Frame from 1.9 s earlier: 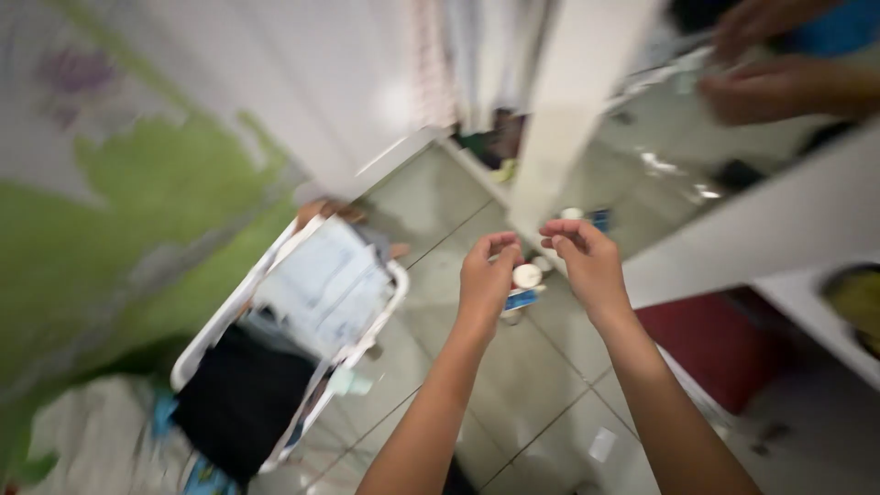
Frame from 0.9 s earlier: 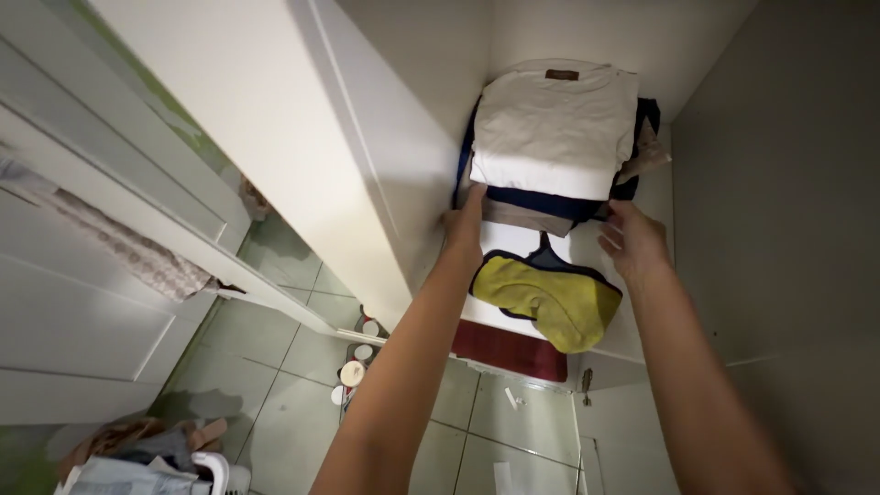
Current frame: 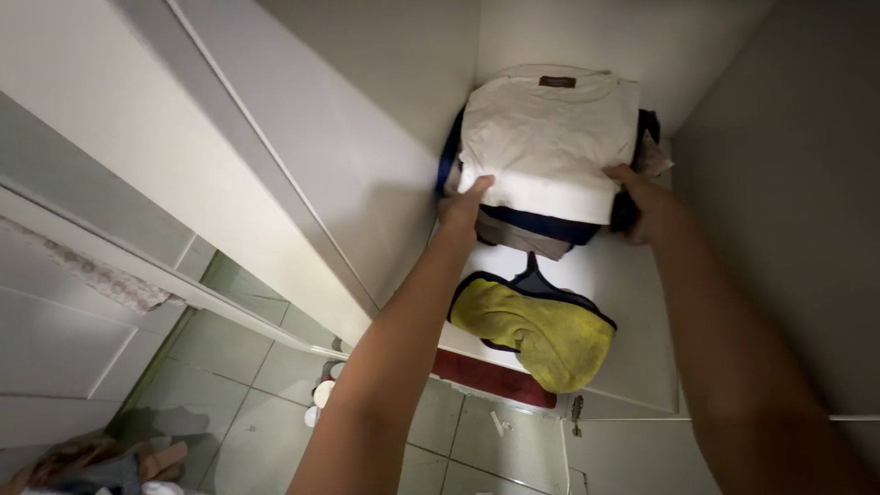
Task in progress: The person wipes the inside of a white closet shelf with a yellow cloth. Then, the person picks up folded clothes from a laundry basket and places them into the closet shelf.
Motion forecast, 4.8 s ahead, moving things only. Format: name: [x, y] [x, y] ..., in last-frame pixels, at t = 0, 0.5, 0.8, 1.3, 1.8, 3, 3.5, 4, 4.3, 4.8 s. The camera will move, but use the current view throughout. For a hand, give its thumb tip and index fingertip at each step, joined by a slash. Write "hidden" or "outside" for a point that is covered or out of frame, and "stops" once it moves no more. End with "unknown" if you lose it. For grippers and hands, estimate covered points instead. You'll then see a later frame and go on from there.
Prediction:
stack of folded clothes with white shirt on top: [550, 154] [554, 172] [554, 167] [547, 217] [450, 421] outside outside outside stops
left hand: [494, 177]/[463, 196] [493, 182]/[492, 187] [490, 178]/[496, 182] [426, 281]/[439, 263] outside outside outside outside outside outside/[335, 463]
right hand: [603, 169]/[607, 185] [608, 179]/[616, 192] [610, 177]/[603, 183] [638, 247]/[636, 241] [559, 477]/[584, 424] outside outside outside outside [426, 451]/[427, 428]

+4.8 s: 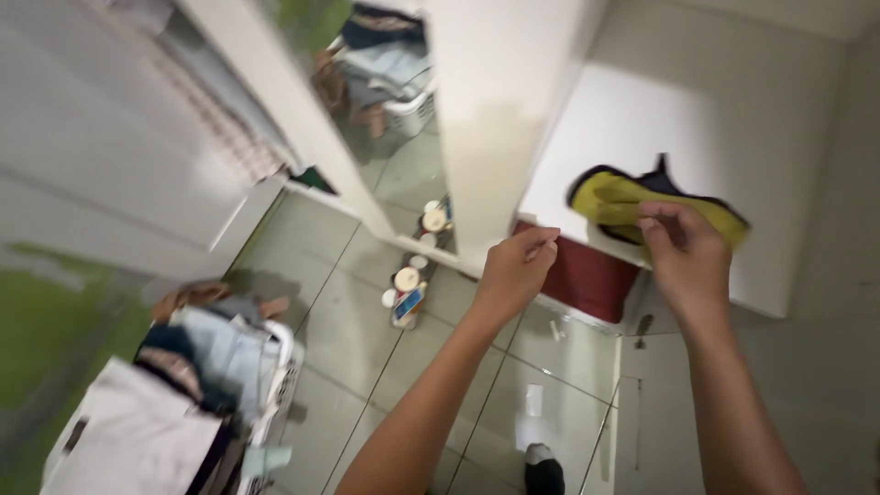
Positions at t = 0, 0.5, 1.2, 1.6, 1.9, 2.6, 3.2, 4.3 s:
yellow cloth with black trim: [649, 206] [644, 197] [730, 98] [725, 97] [756, 86] outside [796, 57] outside
left hand: [548, 245]/[551, 230] [608, 182]/[587, 168] [749, 6]/outside [739, 19]/[740, 2] outside outside [816, 141]/[875, 103] outside
right hand: [646, 222]/[643, 210] [682, 212]/[719, 180] [795, 93]/[839, 75] [806, 64]/[841, 40] [836, 45]/[863, 33] outside outside outside

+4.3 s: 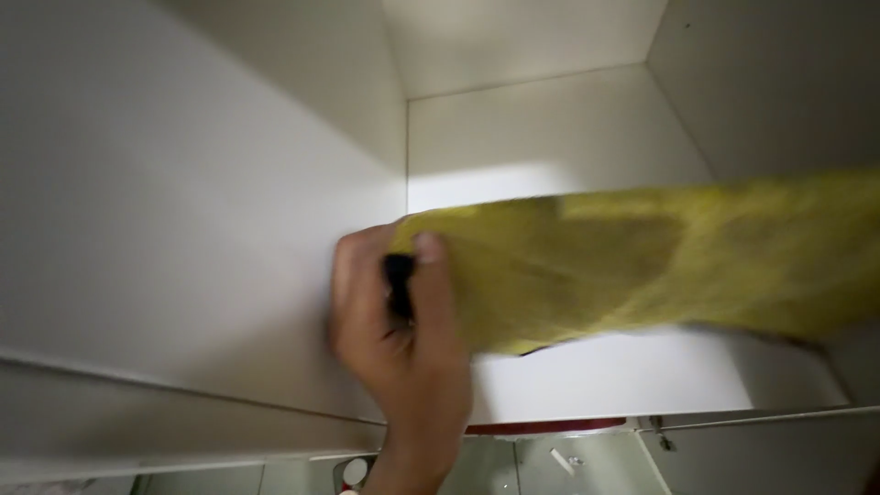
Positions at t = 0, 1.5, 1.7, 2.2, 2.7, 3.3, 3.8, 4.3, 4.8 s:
yellow cloth with black trim: [619, 268] [621, 148] [601, 84] [525, 132] [447, 74] [587, 54] [459, 118] [576, 50] [565, 115]
left hand: [420, 243]/[418, 239] [453, 283]/[428, 258] [432, 268]/[413, 248] [404, 266]/[387, 245] [405, 254]/[383, 237] [417, 258]/[393, 238] [413, 259]/[392, 236] [398, 235]/[388, 224] [401, 240]/[396, 227]
right hand: [763, 213]/[769, 189] [555, 120]/[604, 83] [540, 61]/[571, 34] [461, 119]/[472, 80] [388, 67]/[398, 42] [494, 28]/[519, 18] [403, 118]/[401, 75] [518, 29]/outside [503, 107]/[510, 66]

